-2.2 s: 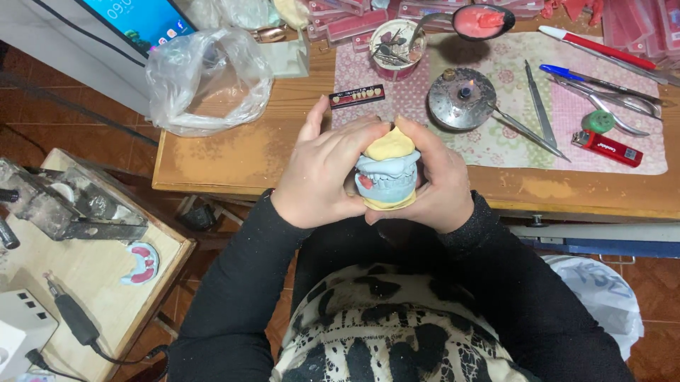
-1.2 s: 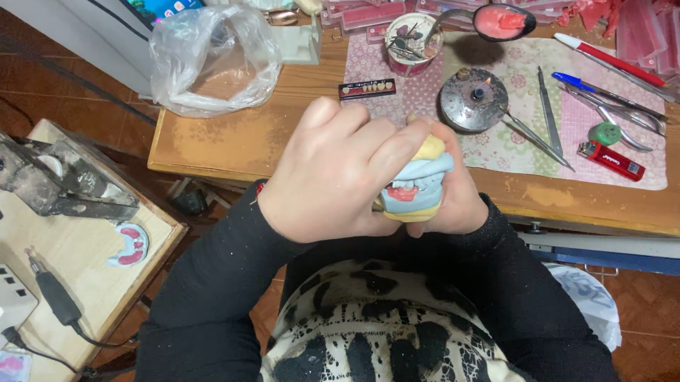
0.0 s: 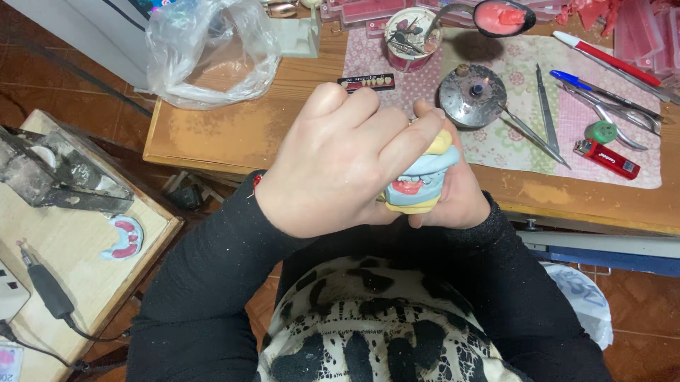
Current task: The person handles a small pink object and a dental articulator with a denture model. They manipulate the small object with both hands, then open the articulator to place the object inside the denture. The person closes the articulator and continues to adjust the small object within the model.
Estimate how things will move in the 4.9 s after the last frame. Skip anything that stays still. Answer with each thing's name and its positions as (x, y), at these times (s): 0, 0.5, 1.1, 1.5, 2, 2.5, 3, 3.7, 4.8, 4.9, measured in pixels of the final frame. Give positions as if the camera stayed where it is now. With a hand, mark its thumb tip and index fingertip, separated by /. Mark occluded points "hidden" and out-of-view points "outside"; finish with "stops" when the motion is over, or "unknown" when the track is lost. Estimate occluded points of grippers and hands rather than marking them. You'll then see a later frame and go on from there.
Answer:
brass articulator with blue and yellow dental casts: (421, 175) (416, 176) (412, 179) (412, 180) (415, 179) (398, 154) (368, 134) (359, 118) (342, 119) (342, 119)
black card of denture teeth: (367, 82) (367, 82) (367, 82) (367, 82) (367, 82) (367, 82) (367, 82) (367, 82) (252, 137) (227, 143)
left hand: (392, 206)/(439, 116) (388, 199)/(432, 117) (387, 205)/(411, 118) (387, 208)/(414, 118) (390, 200)/(419, 122) (364, 133)/(399, 98) (336, 125)/(355, 84) (308, 64)/(322, 37) (243, 153)/(240, 132) (241, 153)/(239, 130)
right hand: (419, 232)/(429, 107) (410, 222)/(428, 105) (419, 217)/(408, 125) (415, 219)/(408, 118) (412, 217)/(416, 111) (389, 202)/(422, 107) (368, 166)/(392, 102) (387, 154)/(394, 96) (263, 232)/(247, 180) (244, 209)/(236, 141)

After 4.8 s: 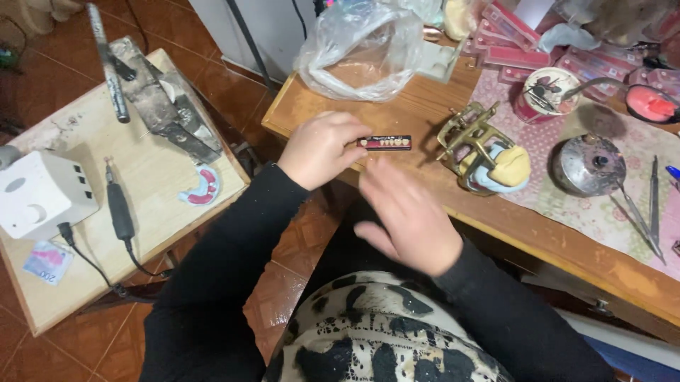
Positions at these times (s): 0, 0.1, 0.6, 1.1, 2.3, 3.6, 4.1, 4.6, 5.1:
black card of denture teeth: (385, 142) (363, 141) (364, 143) (364, 145) (392, 114) (397, 95) stops
small denture tooth: (363, 142) hidden hidden hidden hidden (286, 314) (202, 283) (197, 265) (192, 250)
dark corded rotary handpiece with pink bur: (118, 206) (118, 206) (118, 206) (118, 206) (118, 206) (118, 206) (118, 206) (130, 187) (179, 223)
left hand: (361, 152)/(366, 133) (360, 152)/(366, 131) (365, 144)/(362, 139) (364, 136)/(362, 134) (376, 116)/(373, 113) (282, 321)/(271, 321) (205, 281)/(199, 276) (161, 198)/(162, 199) (191, 259)/(189, 250)
right hand: (359, 230)/(367, 179) (347, 204)/(367, 141) (346, 200)/(374, 133) (345, 201)/(378, 130) (373, 199)/(386, 155) (295, 299)/(287, 302) (251, 270)/(257, 284) (247, 257)/(226, 238) (177, 211)/(165, 219)

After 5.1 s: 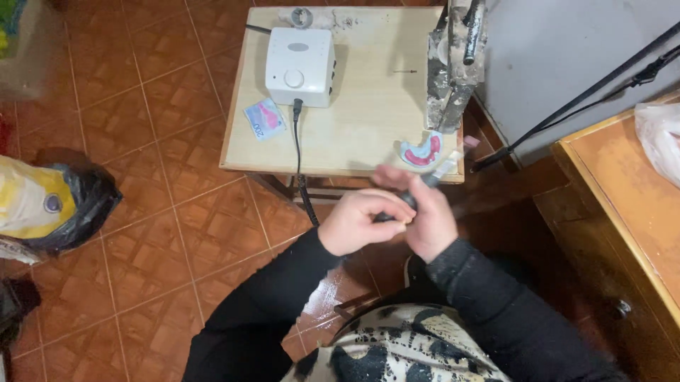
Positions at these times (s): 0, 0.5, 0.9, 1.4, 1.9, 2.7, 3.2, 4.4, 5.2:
small denture tooth: (408, 222) (412, 223) (416, 224) (421, 225) (421, 231) (426, 233) (430, 237) stops
dark corded rotary handpiece with pink bur: (418, 191) (470, 213) (480, 241) (448, 241) (443, 240) (444, 241) stops
left hand: (400, 228)/(405, 220) (327, 107)/(326, 104) (335, 102)/(335, 100) (416, 227)/(426, 219) (420, 235)/(428, 223) (425, 237)/(431, 226) (427, 241)/(432, 231) (426, 239)/(425, 232) (426, 244)/(431, 234)
right hand: (415, 175)/(387, 169) (453, 202)/(460, 173) (497, 215)/(458, 213) (427, 244)/(429, 239) (417, 242)/(422, 233) (421, 240)/(417, 229) (423, 243)/(416, 232) (422, 247)/(418, 241) (423, 248)/(436, 249)

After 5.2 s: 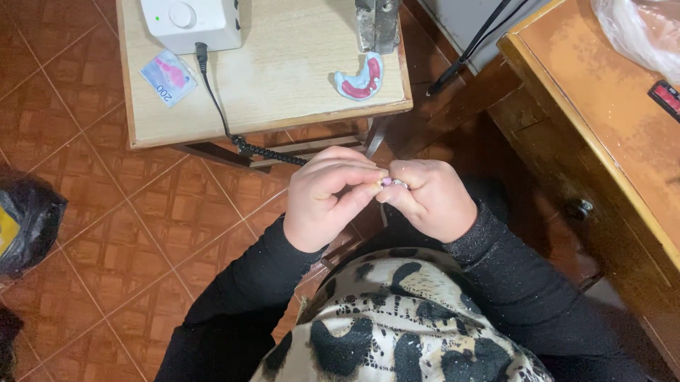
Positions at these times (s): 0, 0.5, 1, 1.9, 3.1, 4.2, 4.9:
dark corded rotary handpiece with pink bur: (399, 184) (399, 183) (398, 185) (400, 185) (400, 191) (404, 186) (426, 185)
right hand: (375, 192)/(393, 191) (376, 192)/(392, 190) (376, 194)/(397, 192) (376, 197)/(400, 191) (379, 200)/(393, 195) (377, 195)/(399, 191) (393, 180)/(389, 188)

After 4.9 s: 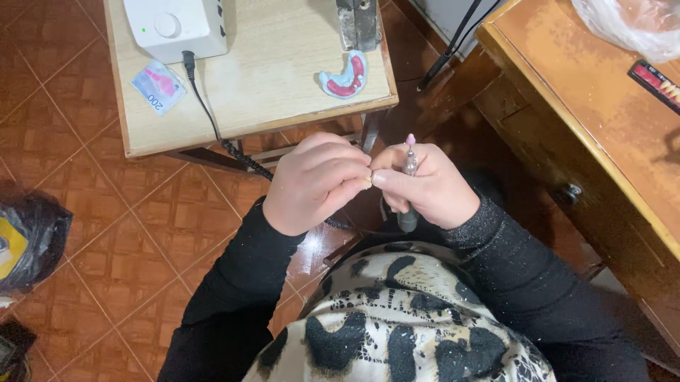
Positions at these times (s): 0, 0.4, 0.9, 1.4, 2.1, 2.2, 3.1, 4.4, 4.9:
small denture tooth: (368, 181) (375, 169) (381, 171) (368, 173) (369, 185) (370, 186) (372, 185) (376, 166) (372, 166)
dark corded rotary handpiece with pink bur: (409, 178) (413, 172) (418, 169) (418, 168) (391, 186) (391, 186) (392, 188) (415, 169) (412, 166)
left hand: (368, 183)/(362, 173) (370, 174)/(370, 161) (376, 180)/(379, 162) (368, 179)/(368, 162) (374, 189)/(373, 177) (375, 189)/(374, 177) (377, 193)/(372, 181) (372, 176)/(375, 164) (365, 170)/(373, 155)
right hand: (377, 175)/(374, 183) (380, 169)/(380, 176) (386, 173)/(389, 180) (386, 173)/(386, 180) (366, 196)/(380, 189) (366, 196)/(378, 188) (368, 198)/(386, 190) (380, 168)/(391, 171) (379, 164)/(394, 169)

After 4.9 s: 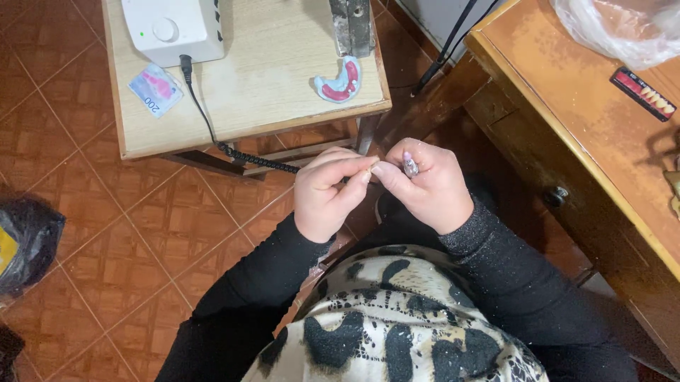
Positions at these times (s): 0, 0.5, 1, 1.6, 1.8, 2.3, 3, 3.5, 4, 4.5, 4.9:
dark corded rotary handpiece with pink bur: (411, 169) (400, 178) (391, 179) (390, 181) (389, 183) (390, 182) (389, 185) (387, 184) (386, 183) (394, 181) (413, 178)
left hand: (365, 172)/(373, 157) (367, 176)/(366, 165) (369, 180)/(370, 168) (369, 181)/(368, 170) (368, 182)/(365, 173) (372, 184)/(368, 174) (364, 183)/(364, 174) (367, 181)/(367, 174) (367, 181)/(367, 173) (365, 178)/(363, 174) (367, 171)/(364, 166)
right hand: (378, 166)/(393, 171) (373, 181)/(386, 180) (367, 187)/(386, 184) (367, 188)/(391, 187) (366, 191)/(388, 190) (365, 191)/(389, 190) (364, 193)/(382, 193) (363, 191)/(372, 190) (364, 189)/(374, 190) (367, 187)/(377, 187) (385, 163)/(378, 171)

